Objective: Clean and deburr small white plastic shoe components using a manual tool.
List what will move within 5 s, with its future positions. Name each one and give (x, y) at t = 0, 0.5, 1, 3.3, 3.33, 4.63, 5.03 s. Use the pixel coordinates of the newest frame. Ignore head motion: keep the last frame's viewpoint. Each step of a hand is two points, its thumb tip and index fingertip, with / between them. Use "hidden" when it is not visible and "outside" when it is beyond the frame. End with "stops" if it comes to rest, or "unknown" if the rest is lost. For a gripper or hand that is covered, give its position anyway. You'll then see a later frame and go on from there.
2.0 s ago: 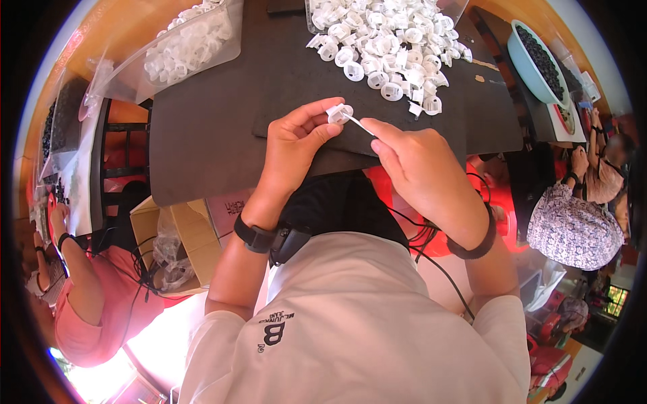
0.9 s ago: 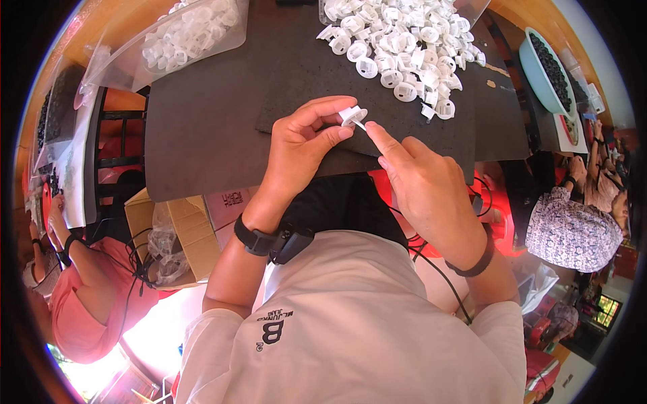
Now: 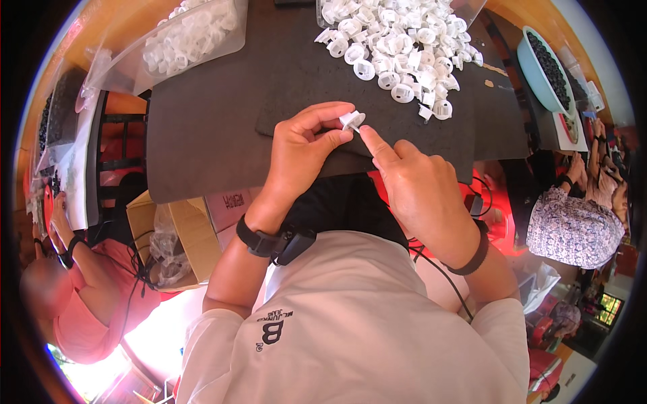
yellow-handled deburring tool: (366, 138) (433, 157) (448, 156) (406, 159) (406, 159) (421, 167) (397, 109)
small white plastic component: (353, 120) outside hidden hidden hidden hidden hidden
small white plastic component: (402, 93) (402, 93) (402, 92) (367, 122) (366, 122) (364, 122) (375, 132)
left hand: (345, 134)/(350, 107) (182, 18)/outside (392, 86)/(403, 73) (364, 135)/(365, 109) (364, 135)/(365, 109) (362, 128)/(365, 107) (372, 143)/(378, 122)
right hand: (389, 168)/(371, 131) (421, 169)/(420, 134) (434, 169)/(440, 136) (403, 169)/(398, 139) (403, 169)/(398, 139) (415, 183)/(406, 153) (382, 131)/(380, 90)

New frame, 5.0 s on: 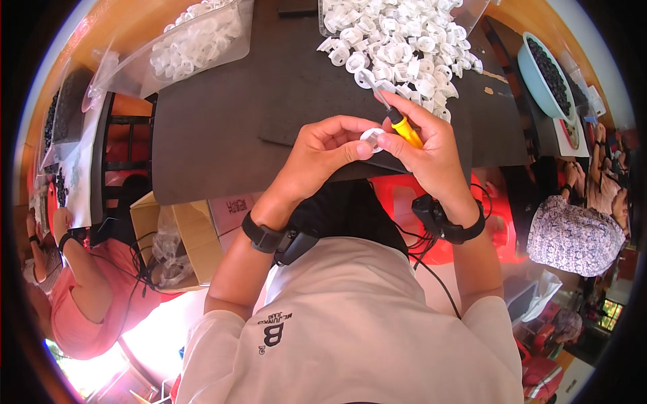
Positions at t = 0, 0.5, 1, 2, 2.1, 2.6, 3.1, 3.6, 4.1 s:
yellow-handled deburring tool: (394, 116) (412, 162) (408, 165) (407, 165) (408, 165) (397, 163) (403, 162) (399, 162) (405, 162)
left hand: (370, 150)/(376, 129) (363, 144)/(368, 119) (364, 148)/(368, 121) (367, 153)/(370, 125) (368, 154)/(371, 126) (368, 156)/(372, 129) (368, 154)/(371, 128) (368, 157)/(375, 135) (365, 150)/(369, 124)
right hand: (380, 139)/(377, 98) (412, 175)/(402, 146) (411, 179)/(400, 153) (416, 181)/(402, 154) (415, 181)/(401, 153) (410, 180)/(394, 153) (415, 178)/(399, 151) (412, 172)/(394, 152) (412, 177)/(400, 151)

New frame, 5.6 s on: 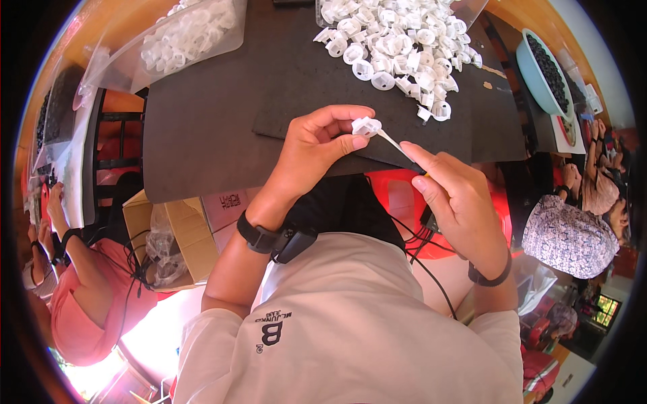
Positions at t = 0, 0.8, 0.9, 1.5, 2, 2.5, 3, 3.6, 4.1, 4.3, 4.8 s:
yellow-handled deburring tool: (414, 163) (406, 164) (406, 164) (408, 165) (387, 120) (407, 141) (380, 158) (432, 164) (473, 159) (471, 159) (420, 119)
small white plastic component: (366, 127) (366, 130) (366, 130) (369, 134) (367, 141) (355, 124) (358, 131) outside hidden hidden hidden
small white plastic component: (424, 113) (424, 113) (424, 113) (424, 113) (424, 113) (424, 113) (424, 113) (424, 113) (423, 113) (417, 113) (393, 130)
left hand: (364, 143)/(370, 116) (362, 143)/(369, 117) (362, 144)/(369, 117) (364, 147)/(373, 122) (362, 149)/(371, 118) (351, 138)/(354, 108) (352, 146)/(357, 118) (201, 19)/outside (418, 117)/(422, 102) (414, 121)/(418, 109) (384, 141)/(395, 132)
right hand: (421, 180)/(410, 149) (415, 173)/(399, 143) (415, 173)/(399, 144) (412, 178)/(402, 155) (374, 146)/(370, 100) (406, 155)/(396, 121) (391, 184)/(381, 149) (430, 177)/(426, 145) (470, 169)/(473, 143) (468, 169)/(470, 143) (404, 137)/(412, 99)

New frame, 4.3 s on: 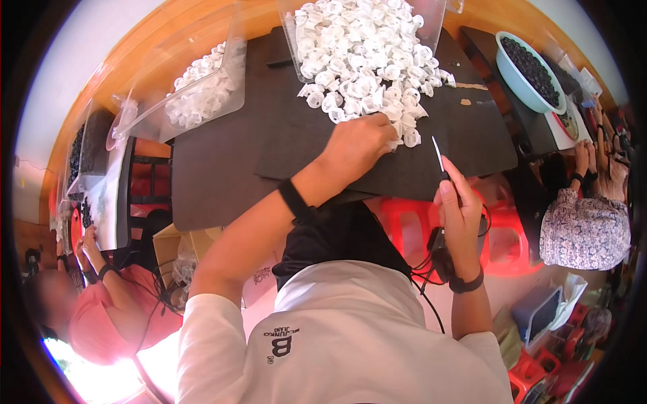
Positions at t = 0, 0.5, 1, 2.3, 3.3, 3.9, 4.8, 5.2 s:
yellow-handled deburring tool: (445, 176) (388, 149) (372, 151) hidden (380, 187) (372, 186) (374, 191) (348, 151)
small white plastic component: (394, 143) (369, 162) (354, 171) (342, 163) (345, 164) (342, 164) (336, 163) (334, 165)
left hand: (390, 151)/(390, 140) (358, 173)/(364, 163) (349, 182)/(355, 163) (337, 175)/(337, 153) (339, 176)/(341, 155) (336, 175)/(338, 154) (328, 170)/(331, 152) (329, 177)/(334, 156)
right hand: (442, 186)/(443, 161) (374, 167)/(381, 133) (359, 173)/(360, 134) unknown

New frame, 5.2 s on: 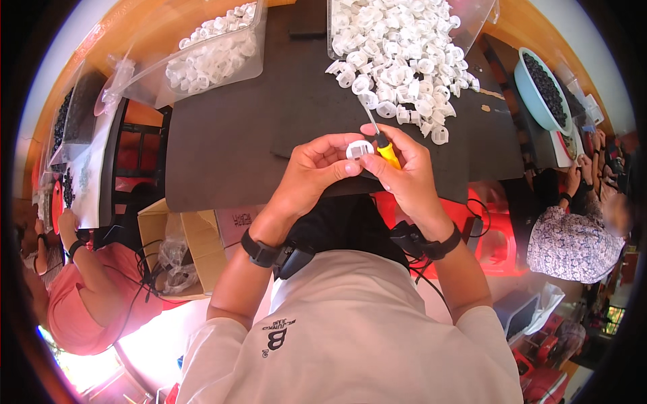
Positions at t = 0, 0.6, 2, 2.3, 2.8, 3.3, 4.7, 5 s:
yellow-handled deburring tool: (382, 139) (391, 183) (393, 183) (388, 182) (392, 187) (391, 186) stops
left hand: (359, 165)/(363, 143) (355, 166)/(357, 139) (356, 168)/(357, 142) (356, 172)/(358, 145) (356, 172)/(360, 146) (356, 169)/(359, 142) (350, 164)/(349, 138) (351, 165)/(351, 138)
right hand: (363, 161)/(364, 132) (394, 200)/(385, 167) (398, 199)/(387, 171) (393, 197)/(383, 172) (396, 196)/(382, 176) (398, 195)/(386, 172) (390, 198)/(382, 169) (389, 195)/(382, 169)

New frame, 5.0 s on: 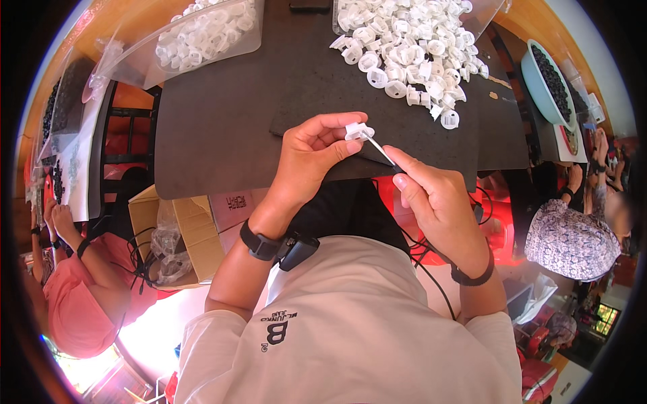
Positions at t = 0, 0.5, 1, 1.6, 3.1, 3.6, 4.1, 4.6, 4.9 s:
yellow-handled deburring tool: (397, 169) (399, 168) (395, 170) (394, 167) (439, 145) (420, 129) (407, 160) (401, 162) (400, 162)
small white plastic component: (377, 78) (377, 78) (377, 78) (377, 78) (394, 126) (388, 146) (360, 120) stops
left hand: (357, 146)/(358, 118) (360, 148)/(365, 121) (352, 141)/(352, 114) (354, 145)/(356, 118) (383, 122)/(383, 114) (383, 160)/(389, 134) (360, 134)/(359, 109) stops
right hand: (399, 181)/(392, 152) (403, 173)/(392, 148) (400, 179)/(391, 154) (396, 173)/(387, 150) (417, 165)/(433, 120) (397, 149)/(408, 106) (403, 170)/(398, 142) (397, 171)/(392, 139) (398, 171)/(393, 140)

